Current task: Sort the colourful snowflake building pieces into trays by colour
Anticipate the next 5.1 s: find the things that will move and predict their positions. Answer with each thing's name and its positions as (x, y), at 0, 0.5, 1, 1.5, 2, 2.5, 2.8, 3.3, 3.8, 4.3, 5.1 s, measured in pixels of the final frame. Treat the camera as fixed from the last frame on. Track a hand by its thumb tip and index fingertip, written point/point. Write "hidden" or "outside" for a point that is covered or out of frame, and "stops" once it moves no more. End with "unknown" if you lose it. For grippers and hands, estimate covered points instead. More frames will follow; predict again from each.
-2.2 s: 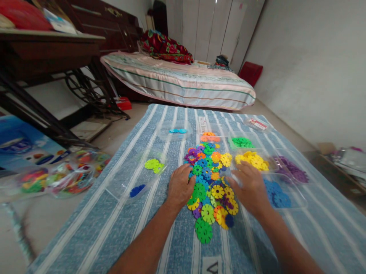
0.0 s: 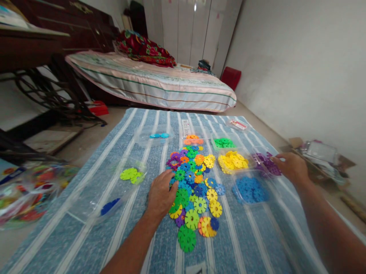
purple snowflake piece: (269, 158) (267, 166) hidden hidden hidden hidden hidden hidden hidden hidden hidden
yellow snowflake piece: (216, 209) (216, 209) (216, 209) (215, 208) (215, 209) (241, 165) hidden hidden hidden hidden hidden
right hand: (273, 157)/(276, 160) (270, 165)/(273, 169) (273, 165)/(276, 169) (218, 210)/(213, 208) (218, 213)/(216, 212) (237, 170)/(237, 167) (216, 203)/(215, 205) (224, 194)/(224, 200) (216, 206)/(214, 208) (215, 203)/(214, 207) (220, 199)/(220, 201)

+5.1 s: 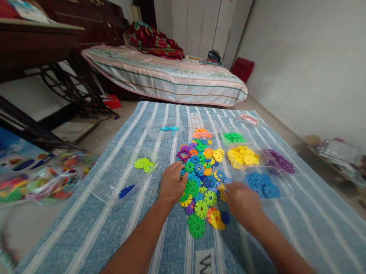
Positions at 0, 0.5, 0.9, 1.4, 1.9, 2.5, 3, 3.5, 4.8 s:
yellow snowflake piece: (224, 196) (224, 195) (253, 160) hidden hidden hidden hidden hidden hidden
yellow snowflake piece: (222, 188) (222, 188) (222, 188) (221, 189) (221, 188) (251, 158) hidden hidden hidden
right hand: (228, 191)/(228, 193) (230, 199)/(226, 202) (252, 166)/(252, 169) (225, 193)/(224, 192) (228, 192)/(224, 190) (250, 165)/(252, 167) (226, 182)/(223, 182) (231, 192)/(228, 191) (230, 189)/(228, 191)

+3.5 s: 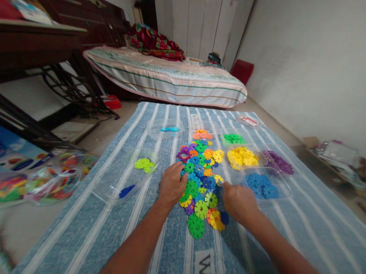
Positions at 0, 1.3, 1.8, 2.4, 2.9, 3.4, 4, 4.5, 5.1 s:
blue snowflake piece: (229, 184) (229, 184) (229, 184) (228, 190) (247, 189) hidden hidden hidden hidden
blue snowflake piece: hidden hidden (214, 183) (214, 183) (214, 183) (216, 183) (214, 183) (259, 179) hidden
left hand: (186, 174)/(186, 168) (185, 174)/(185, 167) (186, 174)/(185, 167) (186, 174)/(185, 167) (186, 174)/(186, 167) (186, 174)/(186, 168) (186, 174)/(186, 168) (186, 174)/(186, 168) (202, 196)/(207, 192)
right hand: (230, 193)/(228, 192) (230, 189)/(228, 192) (236, 182)/(237, 181) (236, 196)/(233, 195) (258, 184)/(259, 188) (216, 187)/(217, 180) (213, 185)/(213, 183) (260, 177)/(261, 176) (228, 222)/(222, 217)

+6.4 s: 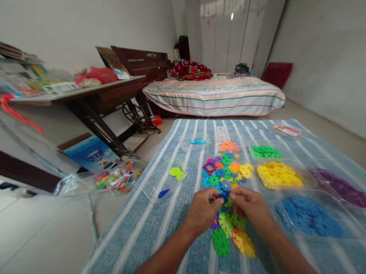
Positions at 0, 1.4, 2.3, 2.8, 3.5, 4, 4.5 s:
dark blue snowflake piece: (224, 196) (164, 183) stops
green snowflake piece: hidden (210, 203) (227, 181) (239, 156) hidden hidden hidden
left hand: (220, 200)/(221, 202) (199, 196)/(198, 198) (230, 177)/(227, 180) (239, 156)/(238, 161) (215, 205)/(213, 198) (213, 199)/(215, 195) (216, 198)/(212, 196)
right hand: (231, 194)/(231, 201) (246, 185)/(245, 191) (244, 183)/(241, 189) stops

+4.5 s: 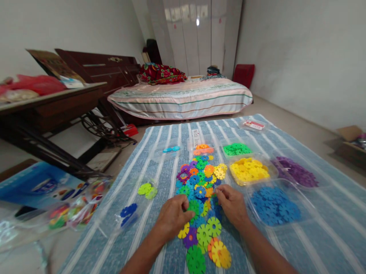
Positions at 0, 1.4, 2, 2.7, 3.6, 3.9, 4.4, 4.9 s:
green snowflake piece: (193, 209) (193, 209) (223, 156) hidden hidden hidden hidden hidden
yellow snowflake piece: (184, 230) (184, 230) (184, 230) (185, 229) (235, 166) hidden hidden hidden
left hand: (191, 215)/(186, 214) (191, 214)/(192, 207) (220, 159)/(217, 160) (182, 226)/(181, 223) (236, 166)/(231, 165) (201, 213)/(201, 215) (189, 241)/(189, 239) (190, 240)/(190, 239)

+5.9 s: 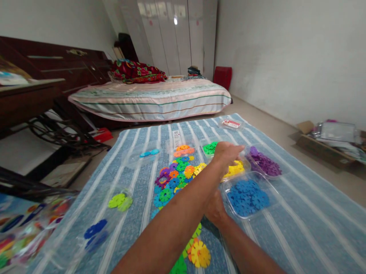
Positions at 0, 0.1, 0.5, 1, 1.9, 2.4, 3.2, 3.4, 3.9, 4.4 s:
lime green snowflake piece: (186, 242) (186, 242) (186, 242) (188, 241) (158, 209) (118, 207) stops
left hand: (246, 147)/(240, 151) (238, 153)/(233, 157) (187, 207)/(186, 213) (186, 252)/(185, 244) (154, 207)/(152, 209) (112, 207)/(111, 209) (197, 237)/(196, 229) (199, 236)/(198, 227) (198, 236)/(200, 228) (196, 236)/(200, 229)

